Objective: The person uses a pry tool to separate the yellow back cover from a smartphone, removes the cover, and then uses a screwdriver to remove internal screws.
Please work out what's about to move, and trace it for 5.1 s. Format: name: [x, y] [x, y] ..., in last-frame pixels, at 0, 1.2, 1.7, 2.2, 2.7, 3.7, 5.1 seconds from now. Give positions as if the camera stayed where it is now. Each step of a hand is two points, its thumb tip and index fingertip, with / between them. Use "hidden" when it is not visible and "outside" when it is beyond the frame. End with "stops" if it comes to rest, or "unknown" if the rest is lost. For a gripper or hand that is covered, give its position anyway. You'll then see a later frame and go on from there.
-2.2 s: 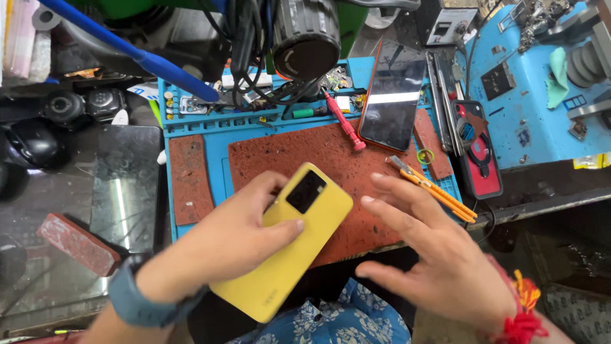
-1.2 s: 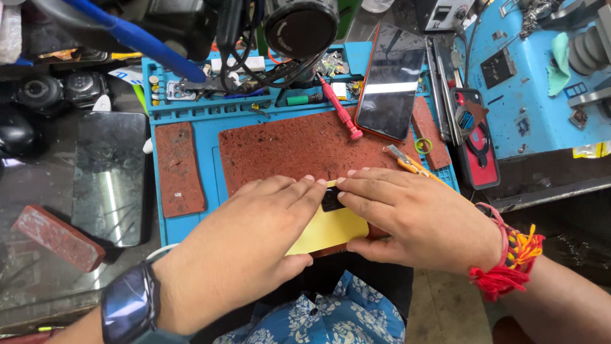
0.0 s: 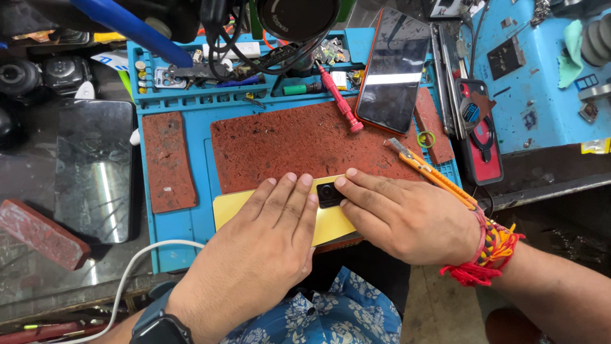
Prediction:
smartphone body: [286, 216] [293, 220] [291, 201] [305, 191] [320, 195] [336, 200] [338, 201]
yellow back cover with grey inner side: [286, 216] [293, 220] [291, 201] [305, 189] [326, 196] [347, 204] [348, 205]
left hand: [307, 248]/[307, 191] [318, 257]/[315, 182] [325, 225]/[302, 149] [342, 210]/[322, 142] [333, 183]/[326, 165] [351, 208]/[341, 174] [346, 214]/[338, 174]
right hand: [365, 223]/[351, 197] [365, 232]/[365, 206] [364, 191]/[363, 174] [361, 158]/[374, 128] [378, 169]/[381, 145] [374, 191]/[381, 180] [363, 199]/[388, 165]

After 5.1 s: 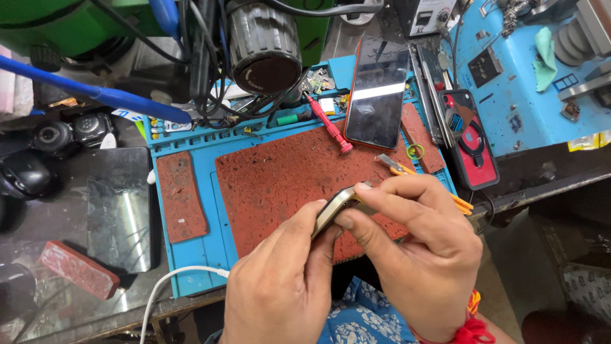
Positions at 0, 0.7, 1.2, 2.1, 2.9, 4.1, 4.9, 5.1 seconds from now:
smartphone body: [323, 225] [322, 223] [326, 215] [329, 210] [323, 214] [323, 216] [313, 226] [315, 230]
yellow back cover with grey inner side: [332, 227] [330, 227] [333, 220] [336, 219] [330, 222] [330, 225] [320, 233] [317, 231]
left hand: [332, 235]/[320, 201] [331, 236]/[321, 199] [334, 227]/[326, 194] [347, 212]/[340, 191] [336, 222]/[329, 204] [335, 224]/[325, 213] [337, 226]/[336, 196] [327, 231]/[325, 186]
right hand: [347, 220]/[365, 188] [344, 220]/[360, 183] [343, 208]/[361, 189] [357, 199]/[373, 160] [355, 198]/[364, 180] [349, 209]/[354, 192] [356, 207]/[358, 177] [365, 231]/[347, 177]

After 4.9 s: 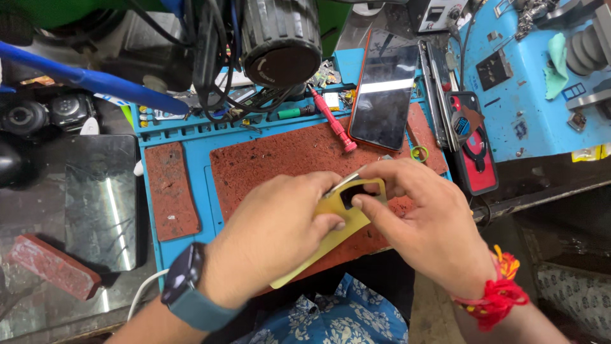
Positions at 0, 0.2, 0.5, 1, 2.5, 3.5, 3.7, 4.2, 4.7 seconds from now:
yellow back cover with grey inner side: [323, 229] [319, 228] [318, 223] [317, 230] [311, 229] stops
left hand: [340, 223]/[339, 191] [329, 228]/[327, 180] [328, 264]/[321, 183] [319, 274]/[322, 207] [310, 263]/[317, 208] [307, 267]/[339, 215] [308, 272]/[341, 212] [307, 274]/[340, 216] [303, 271]/[320, 199]
right hand: [361, 203]/[364, 173] [369, 228]/[352, 172] [376, 241]/[342, 196] [380, 252]/[360, 215] [368, 240]/[355, 213] [397, 240]/[373, 211] [393, 239]/[375, 216] [386, 233]/[369, 216] [376, 224]/[349, 202]

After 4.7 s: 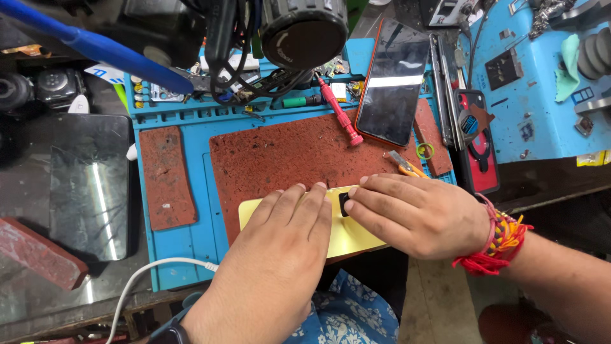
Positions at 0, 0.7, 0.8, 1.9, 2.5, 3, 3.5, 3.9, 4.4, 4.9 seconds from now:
yellow back cover with grey inner side: [313, 225] [313, 225] [312, 225] [309, 221] [309, 198] [311, 172] [320, 177] [314, 165] [314, 166] [309, 165]
left hand: [301, 267]/[323, 194] [308, 263]/[319, 201] [309, 261]/[318, 200] [308, 237]/[307, 173] [314, 251]/[248, 185] [313, 250]/[246, 182] [312, 251]/[269, 182] [314, 253]/[283, 181] [313, 255]/[284, 186] [304, 248]/[252, 194]
right hand: [378, 222]/[353, 198] [361, 250]/[349, 202] [363, 246]/[348, 201] [356, 229]/[335, 191] [348, 204]/[340, 191] [335, 190]/[326, 169] [368, 197]/[347, 172] [359, 176]/[339, 139] [365, 186]/[342, 123] [338, 173]/[337, 117]

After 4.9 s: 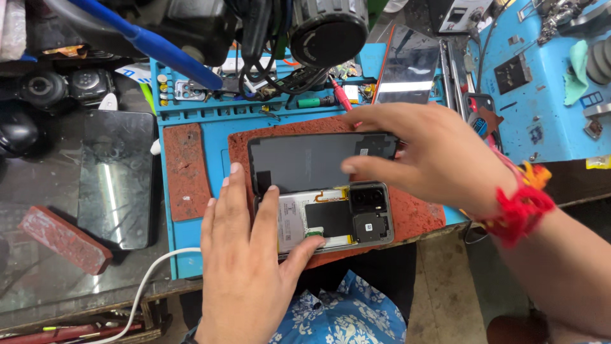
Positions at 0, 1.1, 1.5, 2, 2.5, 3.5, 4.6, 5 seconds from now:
smartphone body: [325, 219] [326, 221] [324, 221] [330, 230] [343, 230] [350, 228] [350, 228] [336, 234]
yellow back cover with grey inner side: [323, 162] [333, 148] [368, 148] [276, 168] [320, 154] [320, 154] [320, 154] [297, 165]
pink screwdriver: [346, 104] [346, 104] [346, 104] [346, 104] [346, 104] [356, 100] [445, 143] [393, 145]
orange utility knives: [456, 199] [456, 199] [456, 199] [445, 187] [437, 180] hidden [454, 122] [454, 122]
black phone with red-orange edge: [407, 78] [407, 78] [407, 78] [407, 78] [407, 78] [416, 69] [414, 85] [414, 85]
left hand: [317, 242]/[269, 188] [319, 243]/[265, 188] [321, 253]/[257, 185] [304, 277]/[260, 204] [312, 278]/[283, 207] [269, 217]/[241, 160] [343, 272]/[354, 202] [334, 279]/[343, 211]
right hand: [352, 169]/[351, 116] [366, 145]/[365, 132] [403, 147]/[393, 138] [292, 148]/[294, 117] [428, 193]/[427, 166] [354, 120]/[357, 89] [428, 160]/[411, 153] [362, 164]/[367, 167]

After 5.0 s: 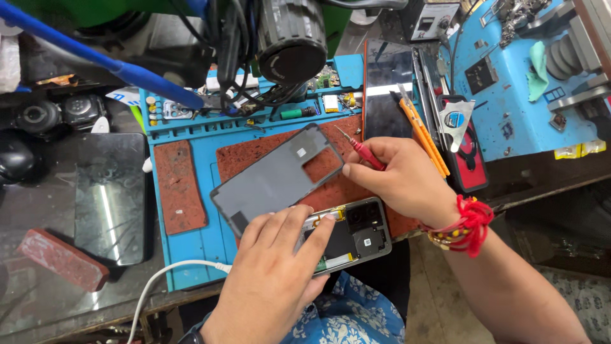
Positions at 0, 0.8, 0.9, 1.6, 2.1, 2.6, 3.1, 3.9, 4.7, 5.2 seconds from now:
yellow back cover with grey inner side: [278, 179] [284, 180] [286, 180] [287, 180] [304, 153] [264, 328] [312, 293] [316, 300] [296, 265] [292, 167]
pink screwdriver: [367, 154] [357, 169] [378, 174] [337, 154] [382, 146] [342, 208] hidden hidden [289, 306] [207, 265]
left hand: [325, 285]/[329, 219] [326, 283]/[323, 222] [327, 287]/[323, 228] [330, 284]/[319, 225] [324, 299]/[252, 232] [230, 313]/[254, 280] [243, 279]/[268, 258] [249, 285]/[272, 263] [230, 274]/[252, 247] [192, 265]/[180, 224]
right hand: [346, 171]/[351, 174] [349, 188]/[347, 169] [368, 194]/[369, 182] [328, 196]/[336, 144] [353, 185]/[359, 144] [359, 229]/[327, 213] [251, 170]/[241, 187] [321, 132]/[314, 177] [337, 96]/[336, 118] [346, 146]/[336, 126]

